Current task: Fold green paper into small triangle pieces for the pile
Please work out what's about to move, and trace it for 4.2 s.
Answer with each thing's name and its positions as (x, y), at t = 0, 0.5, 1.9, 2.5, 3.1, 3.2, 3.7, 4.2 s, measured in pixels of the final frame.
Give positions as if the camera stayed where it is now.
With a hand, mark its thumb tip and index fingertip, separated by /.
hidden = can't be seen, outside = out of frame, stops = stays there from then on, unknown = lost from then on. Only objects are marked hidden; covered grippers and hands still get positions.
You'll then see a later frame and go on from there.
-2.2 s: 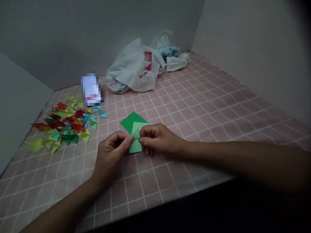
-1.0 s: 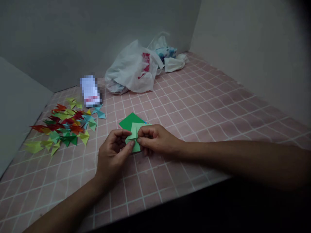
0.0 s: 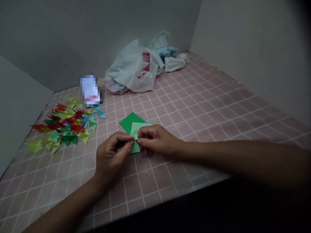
light green folded paper: (135, 142) (135, 143) (136, 151) (132, 144) (135, 145) (135, 143) (136, 142) (136, 148)
left hand: (131, 141)/(132, 141) (131, 142)/(133, 141) (138, 145)/(133, 153) (131, 140)/(127, 148) (132, 144)/(135, 139) (131, 145)/(135, 145) (135, 144)/(132, 140) (134, 144)/(131, 144)
right hand: (137, 143)/(142, 147) (136, 143)/(140, 147) (135, 141)/(146, 146) (137, 128)/(147, 136) (134, 136)/(141, 142) (132, 137)/(139, 144) (136, 142)/(140, 144) (139, 144)/(137, 144)

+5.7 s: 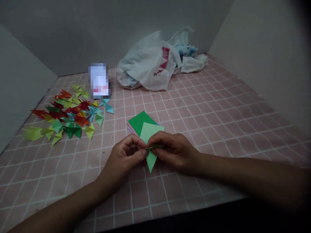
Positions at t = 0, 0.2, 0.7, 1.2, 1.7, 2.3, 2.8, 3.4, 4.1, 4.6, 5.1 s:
left hand: (150, 150)/(144, 149) (148, 149)/(144, 149) (147, 152)/(144, 148) (145, 151)/(141, 147) (145, 145)/(140, 143) (145, 146)/(141, 145) (150, 146)/(147, 147) (148, 144)/(146, 154) (152, 148)/(148, 158) (152, 148)/(146, 158) (149, 146)/(144, 156)
right hand: (155, 151)/(150, 153) (157, 149)/(152, 152) (157, 152)/(151, 155) (160, 154)/(152, 163) (158, 149)/(153, 150) (148, 147)/(153, 151) (149, 146)/(156, 151) (150, 139)/(162, 154) (150, 141)/(164, 154) (147, 151)/(155, 153) (154, 135)/(166, 148)

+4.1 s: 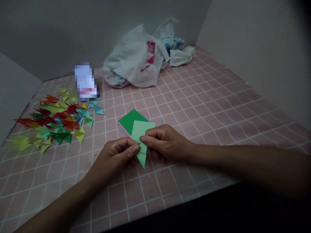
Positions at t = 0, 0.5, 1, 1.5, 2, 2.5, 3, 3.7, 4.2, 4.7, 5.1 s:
light green folded paper: (142, 153) (141, 155) (140, 150) (137, 146) (136, 147) (137, 145) stops
left hand: (141, 145)/(139, 156) (142, 146)/(137, 157) (138, 145)/(134, 155) (135, 140)/(134, 146) (135, 139)/(133, 148) (134, 138)/(132, 146) (133, 140)/(132, 147) (133, 139)/(132, 148) (133, 140)/(133, 147) (132, 139)/(132, 147) (131, 141)/(132, 145)
right hand: (139, 139)/(153, 151) (134, 149)/(145, 151) (141, 133)/(155, 144) (136, 148)/(145, 151) (136, 146)/(145, 151) (135, 148)/(144, 150) (138, 149)/(143, 148) (135, 151)/(143, 151) (136, 155)/(142, 151) (139, 154)/(143, 152) (141, 153)/(146, 150)

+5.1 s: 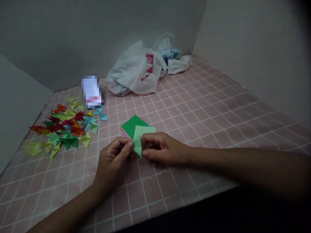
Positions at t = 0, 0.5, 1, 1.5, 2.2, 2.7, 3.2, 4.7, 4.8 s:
left hand: (133, 144)/(134, 148) (136, 146)/(135, 146) (141, 151)/(139, 148) (139, 151)/(137, 147) (135, 149)/(137, 149) (136, 152)/(139, 154) (139, 152)/(140, 159) (133, 137)/(131, 147) (133, 137)/(132, 147)
right hand: (142, 156)/(146, 153) (147, 149)/(157, 151) (146, 149)/(153, 153) (148, 152)/(150, 160) (147, 148)/(141, 150) (148, 147)/(149, 152) (151, 144)/(145, 149) (143, 138)/(134, 139) (143, 140)/(134, 139)

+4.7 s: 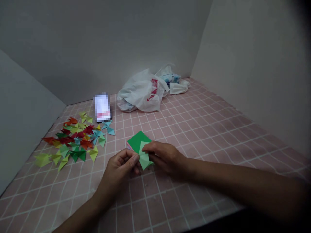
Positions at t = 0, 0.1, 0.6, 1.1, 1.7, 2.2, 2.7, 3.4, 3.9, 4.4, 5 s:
light green folded paper: (145, 160) (145, 160) (145, 154) (149, 157) (151, 163) (146, 157) (146, 157) (145, 159) stops
left hand: (141, 154)/(138, 163) (141, 154)/(139, 163) (137, 153)/(138, 160) (143, 161)/(143, 163) (146, 167)/(149, 167) (138, 160)/(142, 162) (138, 162)/(142, 164) (138, 163)/(142, 165) (142, 165)/(142, 156) (140, 165)/(140, 155) (140, 165)/(140, 154)
right hand: (149, 156)/(142, 155) (150, 157)/(142, 156) (148, 151)/(148, 145) (149, 150)/(153, 152) (149, 156)/(154, 158) (149, 159)/(149, 156) (153, 155)/(153, 158) (148, 161)/(151, 161) stops

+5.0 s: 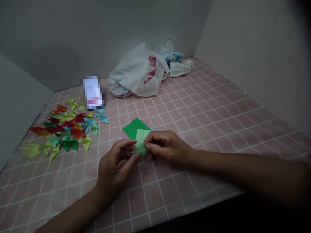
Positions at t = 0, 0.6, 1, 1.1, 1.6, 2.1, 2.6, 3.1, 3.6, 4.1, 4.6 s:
light green folded paper: (140, 149) (140, 150) (140, 150) (140, 150) (140, 149) (141, 150) (141, 151) (140, 152) (139, 155) (141, 151) (141, 149)
left hand: (135, 154)/(135, 142) (140, 154)/(142, 148) (140, 154)/(142, 150) (140, 154)/(142, 150) (137, 154)/(138, 149) (138, 155)/(137, 153) (142, 154)/(143, 151) (141, 155)/(141, 155) (140, 156)/(142, 159) (139, 153)/(140, 157) (138, 150)/(136, 157)

